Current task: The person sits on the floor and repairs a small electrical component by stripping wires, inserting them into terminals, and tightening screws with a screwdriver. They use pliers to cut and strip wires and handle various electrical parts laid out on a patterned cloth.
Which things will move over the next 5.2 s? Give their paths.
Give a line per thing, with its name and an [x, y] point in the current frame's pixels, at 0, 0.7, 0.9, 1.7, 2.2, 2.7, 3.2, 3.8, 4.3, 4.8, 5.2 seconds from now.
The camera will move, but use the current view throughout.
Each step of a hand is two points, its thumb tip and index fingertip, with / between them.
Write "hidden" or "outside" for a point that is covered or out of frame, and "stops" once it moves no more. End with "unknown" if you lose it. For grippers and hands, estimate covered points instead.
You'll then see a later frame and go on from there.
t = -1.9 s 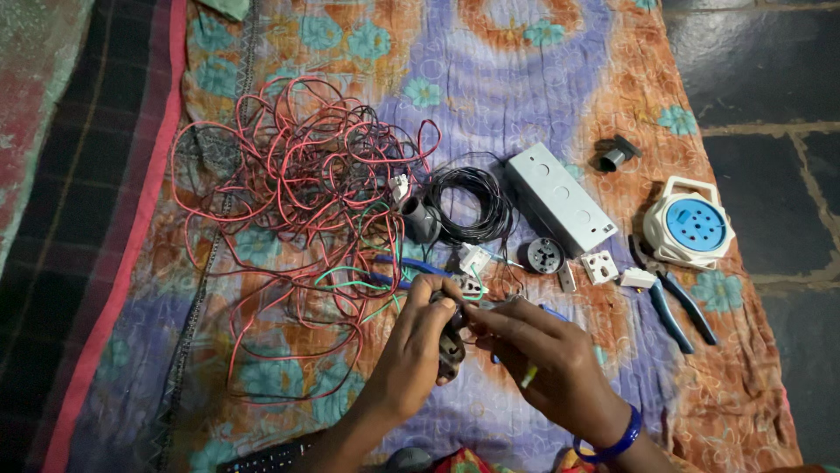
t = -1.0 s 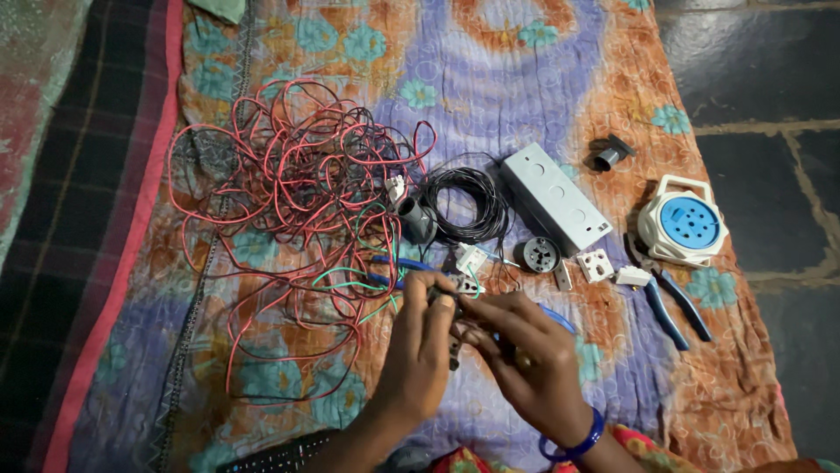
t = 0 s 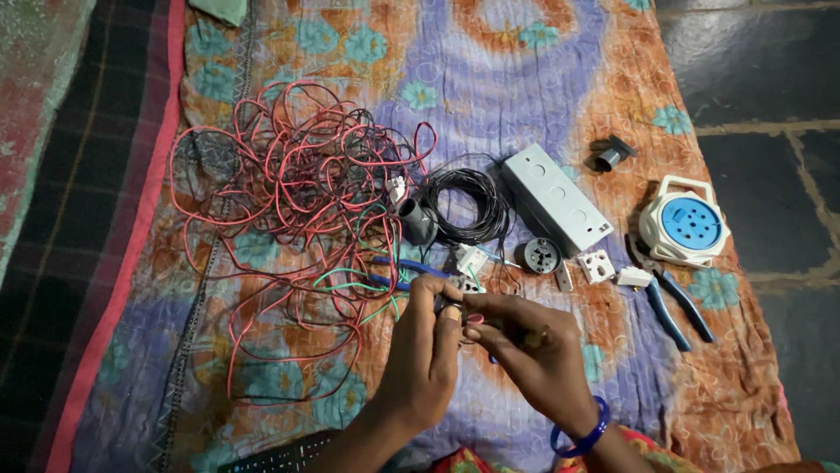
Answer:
black round bulb holder core: [449, 305] [464, 284] [460, 281] [445, 278] [445, 290] [445, 296] [446, 297] [440, 288] [441, 287] [442, 290] hidden
yellow screwdriver: [535, 338] [531, 314] [530, 309] [460, 340] [461, 341] [460, 348] [470, 338] [481, 328] [474, 329] [497, 309] [494, 315]
left hand: [450, 308]/[457, 298] [468, 288]/[466, 267] [463, 286]/[466, 273] [434, 266]/[437, 261] [432, 277]/[436, 275] [434, 286]/[439, 284] [441, 293]/[447, 291] [437, 275]/[438, 277] [441, 274]/[436, 275] [439, 285]/[442, 286] [478, 304]/[457, 250]
right hand: [476, 330]/[471, 302] [484, 313]/[485, 309] [480, 302]/[478, 320] [460, 311]/[466, 299] [465, 315]/[462, 304] [461, 325]/[470, 314] [459, 325]/[460, 330] [480, 325]/[463, 297] [474, 313]/[457, 299] [459, 309]/[457, 330] [476, 301]/[474, 311]

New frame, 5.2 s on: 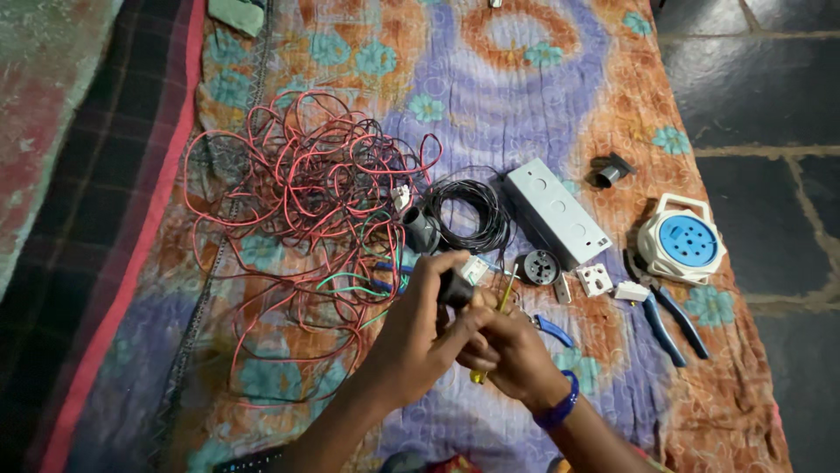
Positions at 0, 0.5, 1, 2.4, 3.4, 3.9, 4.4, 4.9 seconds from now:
black cylindrical bulb holder sleeve: [454, 288] [499, 319] [470, 315] hidden hidden hidden [408, 329] [408, 329]
yellow screwdriver: [496, 322] [481, 358] [504, 305] [512, 290] [505, 288] [479, 305] [517, 296] [525, 293]
left hand: [482, 308]/[462, 256] [488, 346]/[489, 297] [475, 328]/[471, 287] [455, 303]/[459, 295] [446, 291]/[444, 283] [430, 290]/[441, 281] [436, 281]/[435, 279] [441, 275]/[437, 273]
right hand: [479, 307]/[477, 317] [494, 304]/[469, 321] [487, 301]/[472, 309] [467, 292]/[471, 291] [474, 291]/[464, 290] [464, 313]/[463, 296] [483, 301]/[470, 295] [483, 292]/[471, 298]

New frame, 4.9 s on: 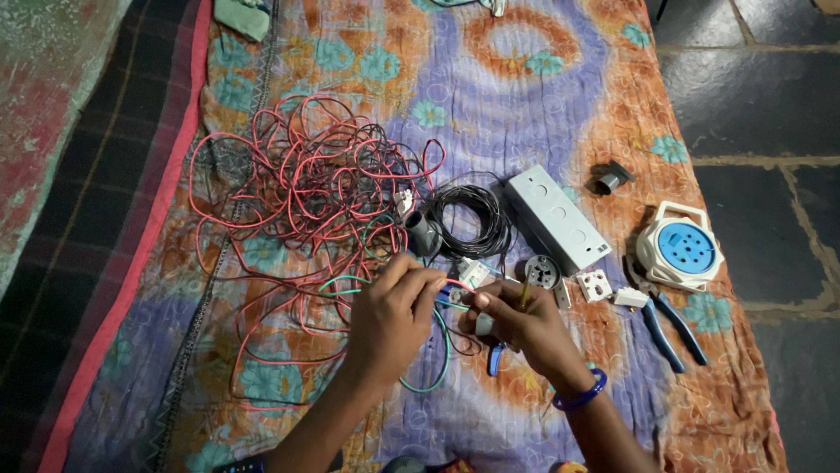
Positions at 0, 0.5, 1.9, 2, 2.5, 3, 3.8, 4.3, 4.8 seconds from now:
short red wire piece: [458, 284] [453, 297] [459, 301] [463, 305] [458, 310] [459, 308] [456, 311] [455, 292] [468, 305]
yellow screwdriver: [524, 298] [523, 312] [523, 310] [522, 309] [510, 317] [495, 319] [499, 320] [520, 312] [535, 325]
left hand: [441, 281]/[436, 279] [434, 292]/[427, 292] [443, 305]/[430, 294] [443, 309]/[424, 299] [452, 309]/[441, 251] [435, 313]/[446, 309] [439, 316]/[437, 311] [425, 274]/[433, 288] [397, 281]/[410, 263]
right hand: [482, 297]/[470, 303] [480, 314]/[472, 320] [489, 313]/[490, 307] [489, 313]/[489, 304] [487, 320]/[484, 311] [473, 324]/[474, 316] [477, 322]/[477, 311] [486, 308]/[490, 305] [491, 325]/[490, 324]

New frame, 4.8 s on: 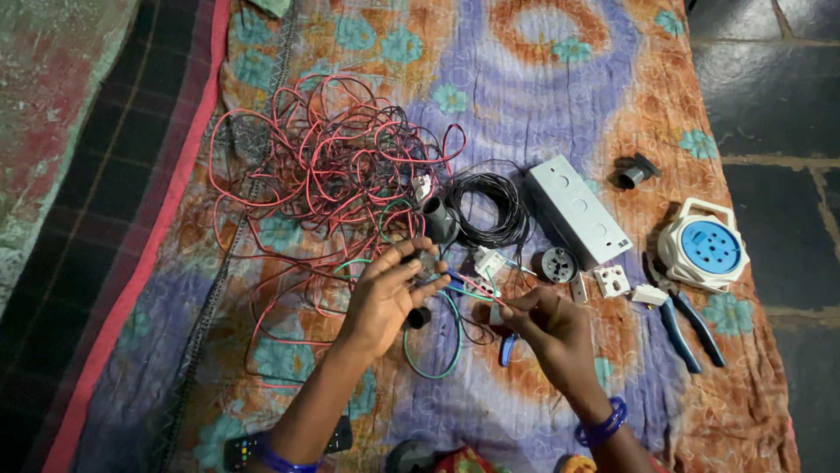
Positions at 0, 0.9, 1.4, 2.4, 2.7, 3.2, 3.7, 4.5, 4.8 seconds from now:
black round bulb holder core: [424, 267] [434, 268] [435, 268] [440, 271] [442, 271] [446, 273] [445, 273] [443, 278] [446, 280]
short red wire piece: [484, 292] [478, 300] [480, 298] [485, 298] [483, 296] [479, 291] [469, 293] [466, 306] [469, 302]
yellow screwdriver: [553, 315] [549, 323] [553, 325] [562, 332] [556, 339] [553, 329] [546, 336] [533, 349] [545, 345]
left hand: [414, 264]/[428, 247] [428, 268]/[430, 253] [432, 271]/[430, 257] [439, 276]/[434, 256] [441, 277]/[437, 255] [448, 283]/[449, 255] [451, 288]/[449, 255] [453, 292]/[454, 262] [449, 296]/[455, 260]
right hand: [508, 313]/[506, 312] [500, 319]/[497, 326] [506, 317]/[505, 327] [508, 317]/[507, 325] [505, 313]/[504, 321] [504, 317]/[498, 329] [487, 323]/[488, 332] [482, 335]/[490, 314] [488, 335]/[472, 314]

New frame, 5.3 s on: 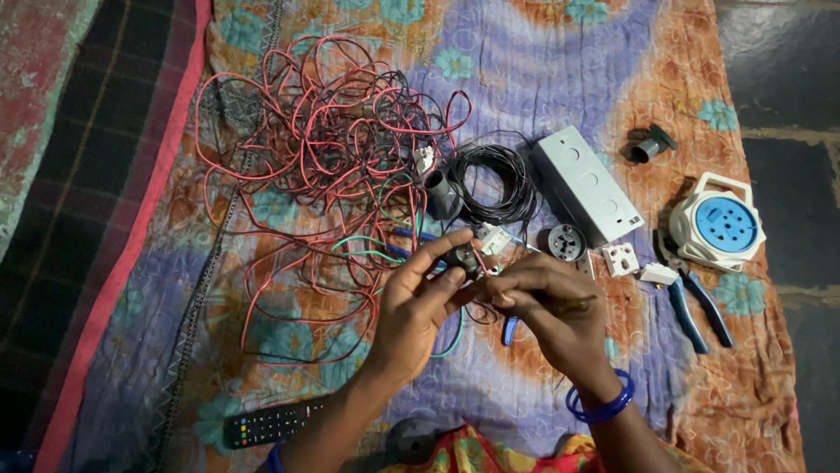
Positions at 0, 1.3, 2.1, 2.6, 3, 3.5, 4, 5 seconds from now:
black round bulb holder core: [462, 258] [464, 263] [466, 261] [449, 275] [434, 279] [437, 270] [441, 267] [459, 271]
short red wire piece: [482, 265] [487, 255] [490, 259] [479, 271] [483, 260] [476, 259] [479, 258] [500, 268]
yellow screwdriver: [572, 304] [565, 274] [569, 284] [578, 279] [552, 285] [602, 291] [656, 298] [656, 298]
blue-handled wire stripper: [512, 325] [512, 325] [512, 325] [512, 325] [512, 325] [512, 325] [577, 279] [587, 284]
left hand: [456, 271]/[469, 234] [461, 285]/[460, 241] [465, 283]/[464, 237] [480, 280]/[472, 256] [480, 281]/[478, 262] [472, 269]/[476, 263] [477, 267]/[478, 259] [496, 273]/[496, 263]
right hand: [502, 295]/[496, 285] [495, 279]/[507, 284] [491, 285]/[504, 287] [512, 271]/[507, 266] [495, 264]/[492, 274] [602, 288]/[608, 289] [549, 304]/[563, 294] [568, 320]/[558, 303]

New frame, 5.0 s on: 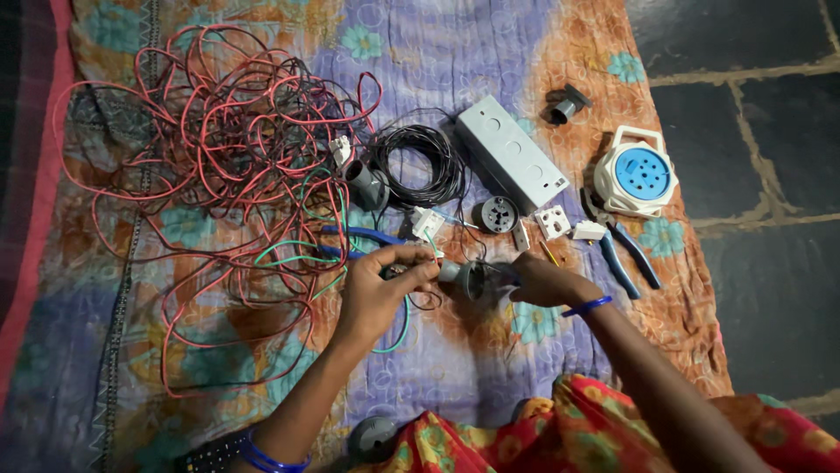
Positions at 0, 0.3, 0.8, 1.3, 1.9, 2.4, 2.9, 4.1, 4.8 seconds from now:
black round bulb holder core: [394, 271] [386, 267] [381, 268] [367, 279] [369, 283] [370, 280] [366, 276] [359, 286] [340, 273]
short red wire piece: [434, 261] [432, 258] [431, 260] [427, 288] [435, 302] [434, 298] [432, 294] [381, 281] [398, 270]
blue-handled wire stripper: [505, 275] [531, 268] [534, 250] hidden [433, 295] [451, 290] [452, 290] [460, 336] [438, 294]
left hand: [430, 268]/[430, 256] [428, 264]/[429, 254] [425, 271]/[430, 264] [414, 296]/[419, 298] [421, 314]/[424, 312] [421, 306]/[424, 307] [420, 303]/[422, 303] [407, 283]/[414, 264] [396, 283]/[396, 287]
right hand: [514, 296]/[502, 281] [544, 289]/[525, 276] [533, 258]/[530, 246] [516, 246]/[527, 235] [521, 261]/[497, 238] [530, 266]/[505, 233] [522, 266]/[494, 242] [519, 361]/[500, 363] [516, 240]/[491, 238]

